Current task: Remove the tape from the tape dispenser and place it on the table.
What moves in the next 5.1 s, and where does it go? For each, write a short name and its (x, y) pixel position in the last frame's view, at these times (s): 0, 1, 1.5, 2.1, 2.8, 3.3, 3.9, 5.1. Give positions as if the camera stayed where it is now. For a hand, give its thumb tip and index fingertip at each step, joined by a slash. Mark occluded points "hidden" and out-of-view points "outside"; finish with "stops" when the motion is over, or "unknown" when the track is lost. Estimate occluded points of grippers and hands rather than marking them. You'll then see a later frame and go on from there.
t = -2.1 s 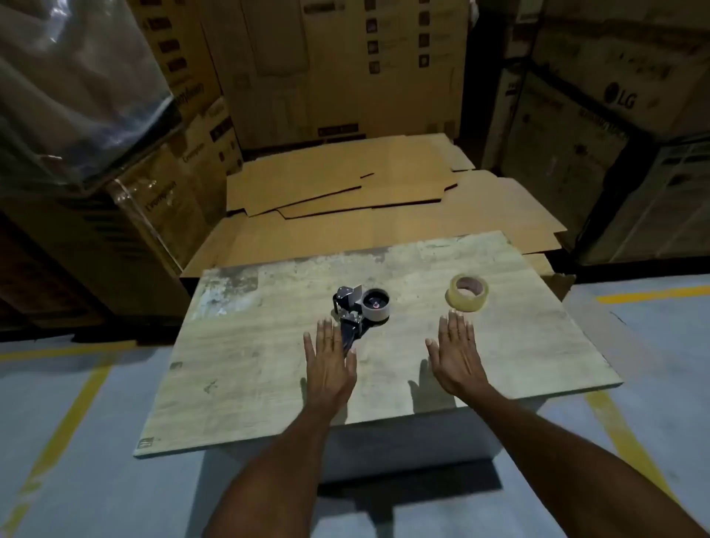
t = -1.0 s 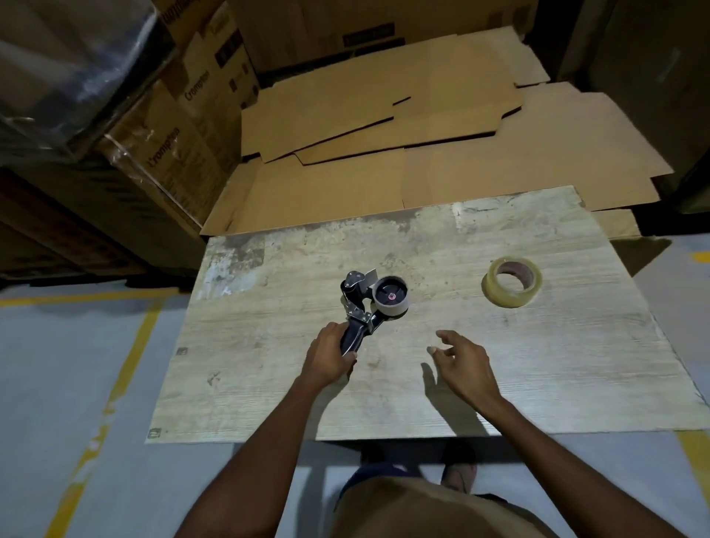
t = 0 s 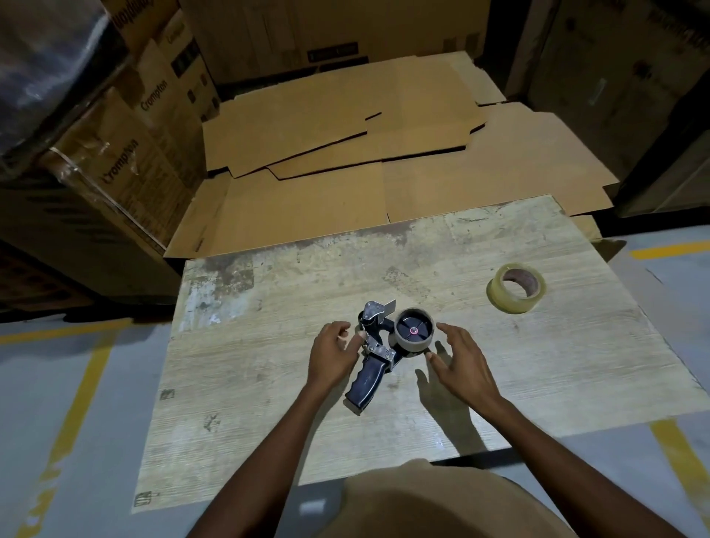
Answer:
black handheld tape dispenser: (379, 351) (390, 336) (415, 347) (414, 338) (402, 338) (390, 340) (394, 341) (387, 357)
empty whitish tape core: (414, 329) (428, 322) (403, 302) (405, 295) (418, 309) (418, 313) (417, 314) (420, 354)
left hand: (362, 333)/(353, 331) (329, 323)/(330, 319) (353, 292)/(360, 283) (359, 273)/(387, 286) (367, 311)/(362, 301) (364, 331)/(360, 318) (411, 368)/(372, 314) (389, 309)/(363, 334)
right hand: (430, 357)/(439, 328) (406, 332)/(388, 347) (438, 325)/(438, 359) (433, 326)/(454, 351) (421, 332)/(417, 371) (397, 338)/(389, 378) (463, 353)/(465, 368) (409, 377)/(427, 330)

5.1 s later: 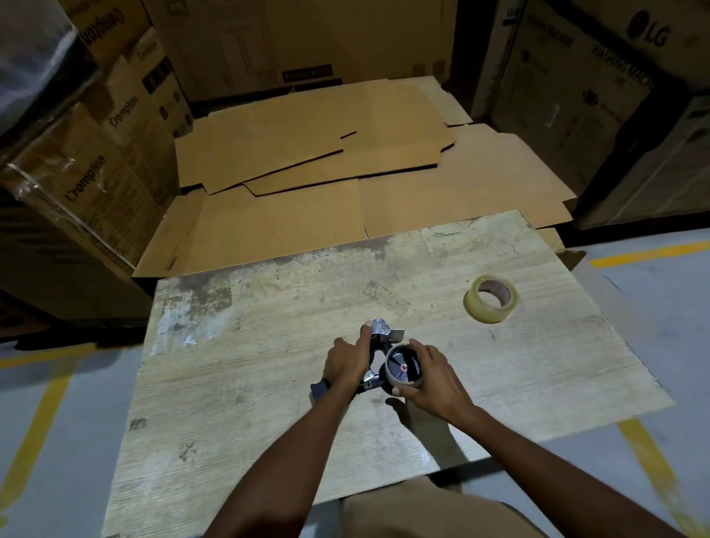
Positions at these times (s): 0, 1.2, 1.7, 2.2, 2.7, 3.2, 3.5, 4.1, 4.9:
black handheld tape dispenser: (371, 372) (376, 360) (390, 336) (395, 329) (394, 329) (386, 342) stops
empty whitish tape core: (403, 367) (400, 353) (414, 330) (417, 327) (418, 328) (413, 341) (412, 343) (409, 340) (413, 337)
left hand: (371, 323)/(345, 350) (378, 309)/(355, 340) (396, 284)/(371, 315) (398, 279)/(377, 305) (401, 280)/(377, 305) (396, 291)/(371, 321) (395, 292)/(373, 327) (388, 293)/(374, 325) (389, 292)/(374, 326)
right hand: (393, 391)/(409, 343) (388, 374)/(407, 332) (397, 345)/(423, 318) (402, 340)/(427, 320) (405, 345)/(427, 321) (419, 329)/(418, 321) (420, 327)/(413, 324) (419, 354)/(422, 336) (402, 360)/(403, 348)

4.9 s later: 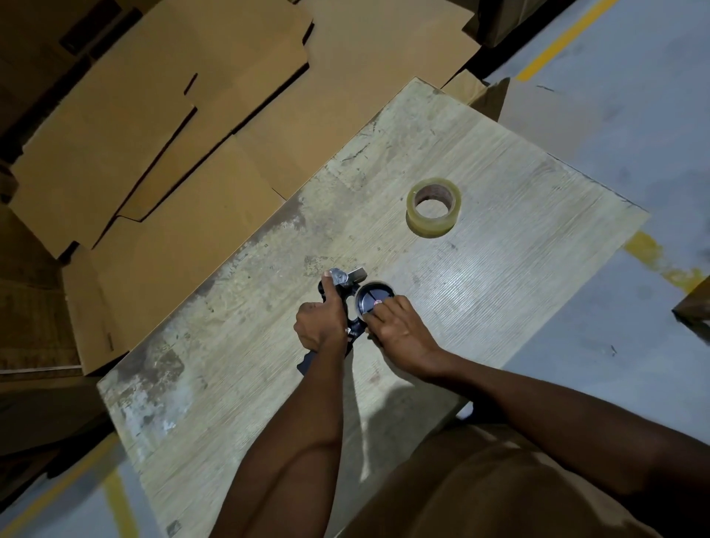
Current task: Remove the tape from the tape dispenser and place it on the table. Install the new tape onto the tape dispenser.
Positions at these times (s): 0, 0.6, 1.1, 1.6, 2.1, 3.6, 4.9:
empty whitish tape core: (375, 302) (376, 305) (378, 305) (376, 308) (364, 309) (520, 242) (519, 243)
left hand: (324, 273)/(332, 313) (325, 271)/(327, 306) (326, 271)/(331, 311) (330, 267)/(331, 313) (331, 294)/(325, 310) (322, 280)/(331, 328) (317, 280)/(330, 325)
right hand: (377, 330)/(371, 320) (390, 330)/(385, 321) (370, 333)/(378, 276) (371, 331)/(372, 287) (362, 328)/(361, 276) (504, 261)/(534, 224) (414, 232)/(453, 180)

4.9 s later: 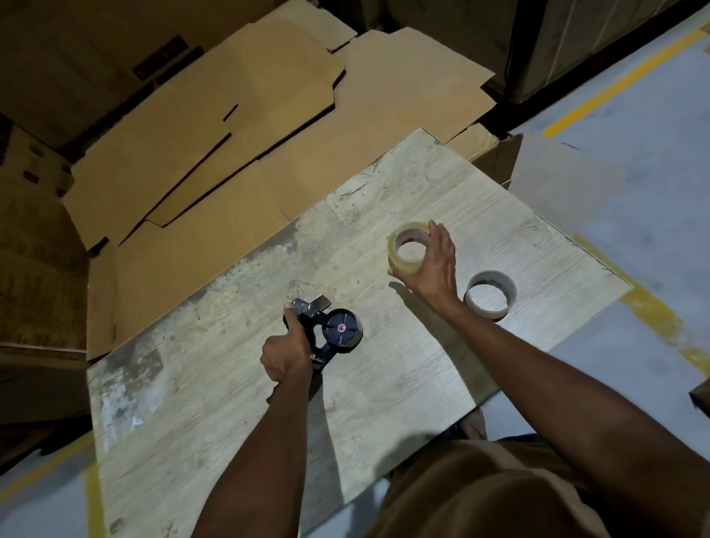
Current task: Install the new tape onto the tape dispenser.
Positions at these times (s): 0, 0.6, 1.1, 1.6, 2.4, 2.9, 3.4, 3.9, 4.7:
black handheld tape dispenser: (317, 348) (317, 352) (313, 355) (306, 362) stops
yellowish clear tape roll: (410, 247) (401, 254) (384, 294) (353, 320) (347, 327) (337, 331) (348, 326) (333, 329) (336, 329)
left hand: (287, 304)/(297, 349) (289, 306)/(298, 351) (294, 310)/(291, 352) (297, 295)/(301, 284) (304, 315)/(313, 310) (294, 313)/(300, 323) (269, 326)/(279, 332) (297, 341)/(296, 332) (311, 338)/(297, 329)
right hand: (388, 271)/(433, 226) (383, 275)/(428, 226) (404, 283)/(356, 292) (352, 353)/(353, 287) (347, 365)/(347, 292) (323, 362)/(340, 293) (334, 365)/(355, 303) (326, 367)/(335, 296) (351, 312)/(367, 317)

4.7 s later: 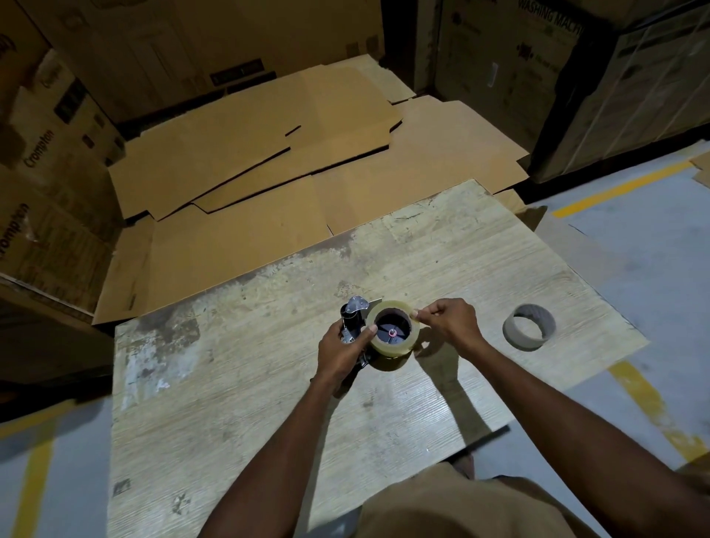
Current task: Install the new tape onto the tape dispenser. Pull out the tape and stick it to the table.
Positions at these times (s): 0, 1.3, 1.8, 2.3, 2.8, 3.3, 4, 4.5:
black handheld tape dispenser: (362, 348) (362, 344) (360, 344) (361, 347) (356, 355) (355, 352) (404, 343) (444, 361)
yellowish clear tape roll: (392, 327) (392, 329) (392, 331) (392, 333) (390, 333) (392, 332) (401, 334) (463, 326)
left hand: (376, 326)/(360, 318) (377, 327)/(352, 325) (379, 328)/(349, 325) (373, 326)/(353, 328) (323, 341)/(328, 347) (297, 338)/(299, 337) (357, 324)/(360, 305) (421, 355)/(430, 334)
right hand: (411, 313)/(423, 321) (410, 312)/(419, 324) (407, 315)/(419, 326) (412, 312)/(419, 326) (386, 349)/(393, 367) (350, 344)/(342, 364) (420, 336)/(406, 364) (468, 344)/(443, 388)

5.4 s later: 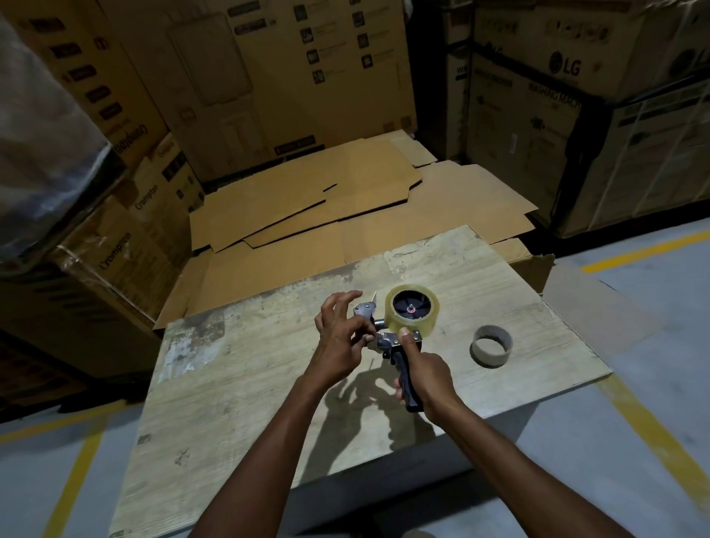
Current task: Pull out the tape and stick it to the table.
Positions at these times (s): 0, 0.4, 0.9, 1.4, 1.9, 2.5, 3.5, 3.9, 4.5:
black handheld tape dispenser: (392, 342) (390, 337) (400, 338) (382, 357) stops
yellowish clear tape roll: (412, 308) (411, 307) (422, 308) (399, 321) (380, 309) (381, 309) (373, 311) stops
left hand: (368, 337)/(372, 334) (367, 338)/(369, 335) (356, 334)/(355, 322) (344, 333)/(345, 317) (368, 334)/(359, 324) (368, 329)/(361, 328) (364, 332)/(360, 338) stops
right hand: (406, 329)/(394, 375) (404, 326)/(393, 373) (415, 328)/(402, 366) (397, 349)/(389, 389) (383, 337)/(391, 378) (383, 338)/(393, 376) (378, 337)/(389, 375) (380, 340)/(391, 378) (385, 334)/(389, 374)

